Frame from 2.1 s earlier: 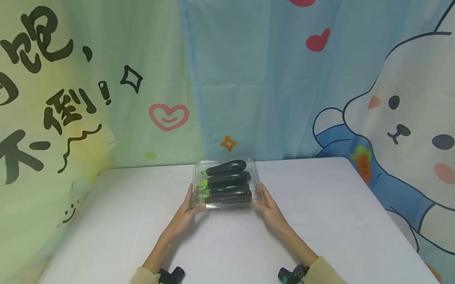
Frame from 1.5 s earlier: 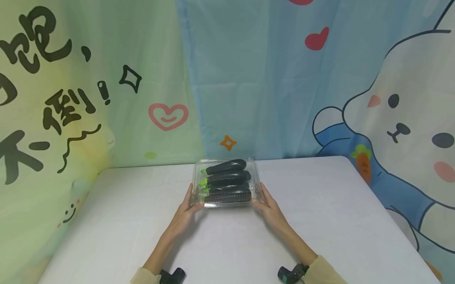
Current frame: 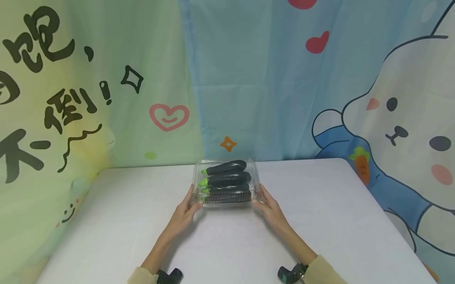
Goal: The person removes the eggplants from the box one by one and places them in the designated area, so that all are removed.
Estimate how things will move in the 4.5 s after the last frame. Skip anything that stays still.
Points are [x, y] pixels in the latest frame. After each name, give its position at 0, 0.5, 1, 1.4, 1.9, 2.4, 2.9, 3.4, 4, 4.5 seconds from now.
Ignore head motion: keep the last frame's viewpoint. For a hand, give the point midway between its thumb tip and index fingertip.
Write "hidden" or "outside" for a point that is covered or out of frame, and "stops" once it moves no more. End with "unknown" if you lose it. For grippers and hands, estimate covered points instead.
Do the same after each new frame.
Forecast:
clear plastic clamshell box: [227, 184] [227, 184] [227, 183] [227, 183] [226, 182] [226, 179] [226, 174] stops

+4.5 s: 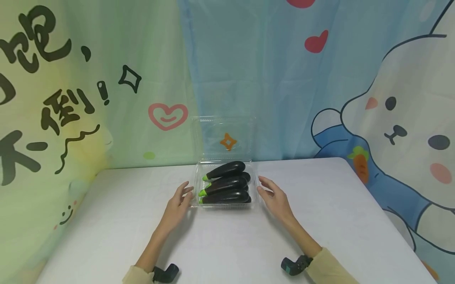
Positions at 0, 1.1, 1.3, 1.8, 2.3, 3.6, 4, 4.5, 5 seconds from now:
left hand: [197, 185] [198, 178] [199, 178] [201, 176] stops
right hand: [263, 180] [253, 181] [250, 180] [242, 181] [239, 179] [231, 194] stops

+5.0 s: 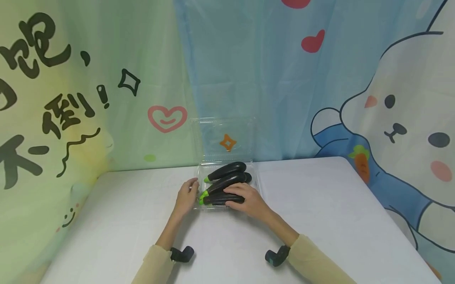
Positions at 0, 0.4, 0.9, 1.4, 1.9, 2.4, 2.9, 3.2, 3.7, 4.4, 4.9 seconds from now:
dark eggplant with green stem: [224, 198] [225, 197] [227, 196] [230, 193] [238, 182] [248, 174] [262, 171] [267, 171] [271, 171] [274, 174] [273, 175]
right hand: [231, 196] [232, 195] [235, 193] [237, 190] [246, 181] [257, 174] [268, 171] [273, 169] [276, 169] stops

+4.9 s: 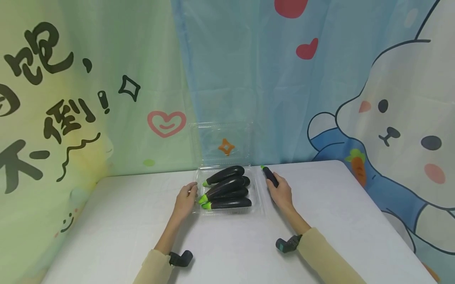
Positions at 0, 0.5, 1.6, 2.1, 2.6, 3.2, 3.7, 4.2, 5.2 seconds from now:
right hand: [276, 175] [276, 175] [275, 176] [273, 175] [276, 169] [257, 171] [251, 174] [242, 177] [226, 180]

